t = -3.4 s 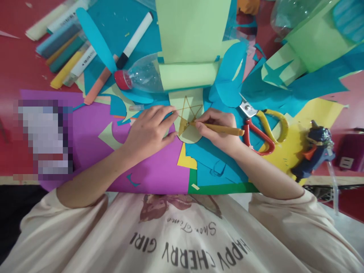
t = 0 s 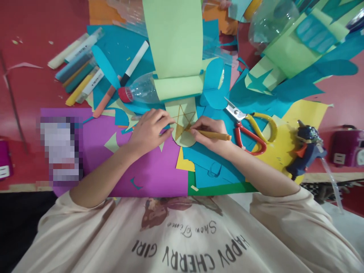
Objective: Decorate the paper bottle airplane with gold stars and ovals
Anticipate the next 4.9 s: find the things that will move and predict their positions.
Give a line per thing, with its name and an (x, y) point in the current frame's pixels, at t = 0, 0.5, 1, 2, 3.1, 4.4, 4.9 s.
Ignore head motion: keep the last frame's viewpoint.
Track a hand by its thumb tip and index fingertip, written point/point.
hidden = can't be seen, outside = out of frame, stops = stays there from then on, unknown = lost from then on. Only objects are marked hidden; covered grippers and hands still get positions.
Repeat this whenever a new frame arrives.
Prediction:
gold marker pen: (209, 134) (208, 134) (210, 131) (213, 120) (205, 113) stops
left hand: (171, 127)/(173, 124) (171, 128)/(172, 123) (172, 128)/(174, 122) (171, 129)/(174, 124) (171, 129)/(177, 110) stops
right hand: (189, 132)/(192, 134) (188, 131)/(192, 134) (190, 130)/(194, 133) (193, 123)/(191, 119) (188, 110)/(189, 109) (190, 109)/(190, 108) (189, 112)/(188, 112)

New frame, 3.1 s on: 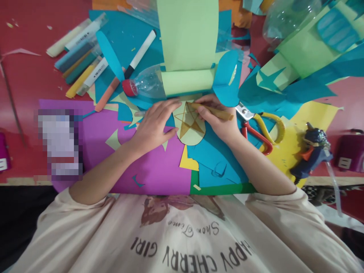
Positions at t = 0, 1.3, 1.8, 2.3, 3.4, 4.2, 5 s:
right hand: (195, 107)/(195, 106) (196, 106)/(196, 105) (196, 109)/(194, 109) (196, 110)/(195, 113) stops

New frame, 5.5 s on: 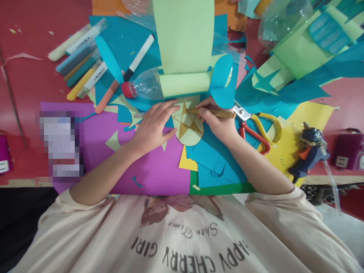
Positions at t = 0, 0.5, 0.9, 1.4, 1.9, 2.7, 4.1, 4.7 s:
gold marker pen: (213, 113) (214, 113) (213, 114) (215, 115) (214, 118) (207, 120) (208, 121) (210, 118)
right hand: (199, 110)/(195, 111) (200, 111)/(196, 113) (199, 111)/(196, 113) (199, 109)/(198, 112) (196, 113)/(196, 114) (190, 119)/(191, 119) (191, 119)/(191, 120) (194, 115)/(195, 116)

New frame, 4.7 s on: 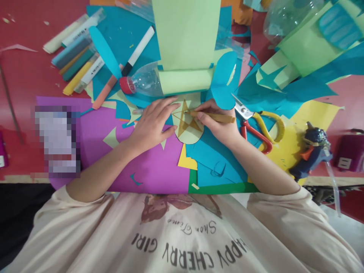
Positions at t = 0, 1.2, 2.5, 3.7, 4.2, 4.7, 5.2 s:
right hand: (194, 113)/(195, 114) (196, 113)/(193, 114) (191, 117)/(191, 122) (194, 115)/(193, 118) (194, 115)/(193, 121) stops

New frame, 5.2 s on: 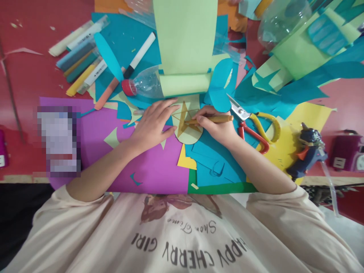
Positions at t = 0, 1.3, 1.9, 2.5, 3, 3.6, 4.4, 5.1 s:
right hand: (195, 117)/(194, 123) (194, 112)/(195, 118) (198, 109)/(197, 114) (198, 116)/(196, 121) (198, 112)/(197, 119) (195, 110)/(195, 114) (192, 117)/(193, 121) (191, 119)/(194, 125)

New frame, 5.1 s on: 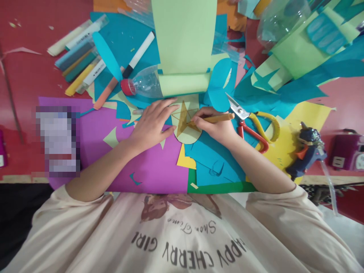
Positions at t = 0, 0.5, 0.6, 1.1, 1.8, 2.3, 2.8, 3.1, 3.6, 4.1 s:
right hand: (190, 119)/(193, 125) (193, 113)/(194, 119) (192, 114)/(193, 121) (194, 108)/(195, 114) (193, 117)/(196, 122) (196, 113)/(199, 121) (196, 108)/(197, 116) (195, 111)/(198, 119) (194, 117)/(199, 124) (196, 108)/(197, 115)

